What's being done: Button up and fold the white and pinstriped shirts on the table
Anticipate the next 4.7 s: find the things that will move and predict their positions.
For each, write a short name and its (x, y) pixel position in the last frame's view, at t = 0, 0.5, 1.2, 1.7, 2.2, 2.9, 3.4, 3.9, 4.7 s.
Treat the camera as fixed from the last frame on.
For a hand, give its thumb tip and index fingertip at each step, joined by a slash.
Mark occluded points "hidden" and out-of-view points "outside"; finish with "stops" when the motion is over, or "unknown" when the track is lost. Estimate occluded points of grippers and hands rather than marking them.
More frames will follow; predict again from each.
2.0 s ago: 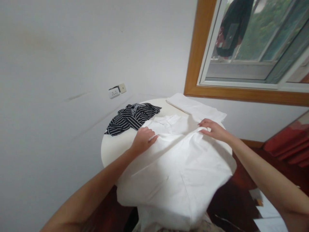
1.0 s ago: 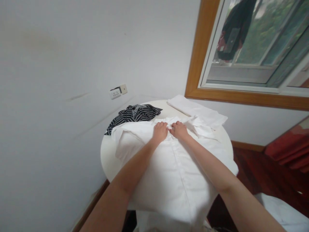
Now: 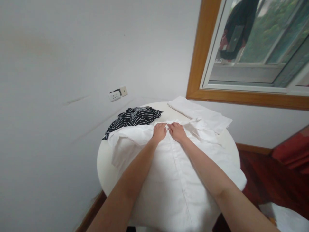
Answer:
left hand: (166, 128)/(167, 124) (167, 128)/(170, 125) (168, 127)/(170, 125) (170, 128)/(170, 126) (168, 128)/(169, 127) (171, 128)/(170, 127) (172, 128)/(171, 127) (174, 128)/(173, 127) (171, 127)/(173, 125)
right hand: (169, 129)/(168, 124) (172, 127)/(171, 126) (173, 125)/(173, 125) (173, 127)/(171, 125) (170, 128)/(169, 127) (172, 126)/(171, 128) (173, 125)/(173, 128) (174, 125)/(174, 128) (177, 121)/(176, 124)

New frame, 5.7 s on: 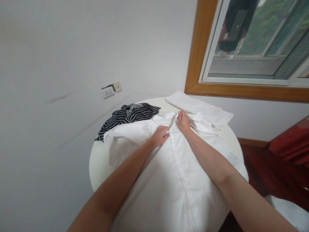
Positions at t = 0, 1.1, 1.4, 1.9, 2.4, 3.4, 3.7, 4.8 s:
white button-up shirt: (176, 168) (177, 165) (177, 166) (176, 166) (176, 167) (177, 155) (173, 151) (175, 162)
left hand: (169, 134)/(172, 130) (170, 132)/(169, 133) (169, 131)/(170, 133) (160, 125)/(160, 118) (155, 125)/(148, 122) (139, 103)/(142, 101) (150, 104)/(153, 100) (165, 132)/(168, 130)
right hand: (179, 113)/(178, 117) (179, 113)/(178, 117) (180, 113)/(179, 117) (178, 115)/(177, 114) (174, 119)/(180, 120) (181, 102)/(182, 103) (180, 99)/(178, 96) (173, 133)/(171, 133)

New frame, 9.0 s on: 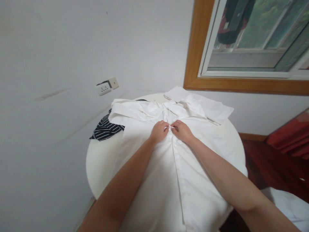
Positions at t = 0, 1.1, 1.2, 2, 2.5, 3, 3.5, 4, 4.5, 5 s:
right hand: (172, 128)/(171, 128) (173, 128)/(171, 128) (173, 129)/(171, 128) (175, 125)/(173, 126) (174, 119)/(174, 120) (176, 112)/(176, 113) (176, 114)/(175, 114) (174, 115)/(174, 116) (172, 117)/(173, 119) (174, 116)/(175, 119)

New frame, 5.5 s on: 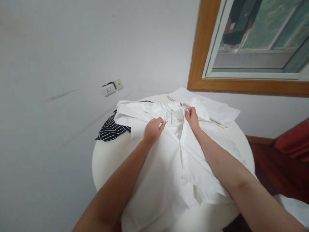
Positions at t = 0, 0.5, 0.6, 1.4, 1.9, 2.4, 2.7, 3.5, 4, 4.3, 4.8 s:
white button-up shirt: (177, 153) (172, 156) (173, 156) (176, 157) (177, 157) (177, 158) (178, 158) (176, 158) stops
left hand: (166, 123)/(164, 125) (155, 119)/(154, 122) (155, 121)/(154, 122) (176, 133)/(178, 135) (176, 135)/(178, 135) (178, 136)/(178, 137) (178, 134)/(176, 135) (177, 133)/(173, 138) (177, 134)/(173, 140) (178, 134)/(172, 140) (178, 138)/(171, 142)
right hand: (187, 110)/(187, 109) (172, 138)/(171, 139) (173, 137)/(173, 139) (181, 130)/(180, 135) (181, 131)/(182, 134) (180, 134)/(180, 137) (180, 134)/(179, 135) (177, 139)/(175, 136) (176, 142)/(177, 142) (176, 142)/(175, 138) (175, 143)/(176, 140)

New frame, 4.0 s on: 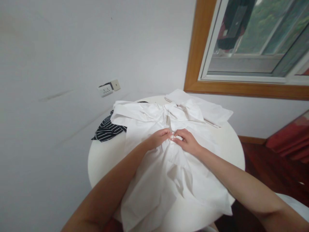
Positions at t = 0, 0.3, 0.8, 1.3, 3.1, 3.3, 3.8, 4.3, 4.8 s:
white button-up shirt: (171, 157) (171, 157) (171, 158) (170, 153) (167, 163) (165, 159) (107, 63) (109, 101) (110, 124)
left hand: (173, 133)/(168, 139) (173, 133)/(168, 139) (173, 136)/(167, 141) (150, 115)/(150, 120) (171, 129)/(167, 121) (162, 124)/(159, 118) (91, 47)/(80, 38) unknown
right hand: (171, 140)/(173, 141) (171, 140)/(170, 137) (171, 142)/(172, 139) (186, 124)/(187, 124) (168, 142)/(163, 134) (177, 133)/(171, 126) (181, 127)/(176, 123) (180, 127)/(176, 121) (194, 120)/(189, 117)

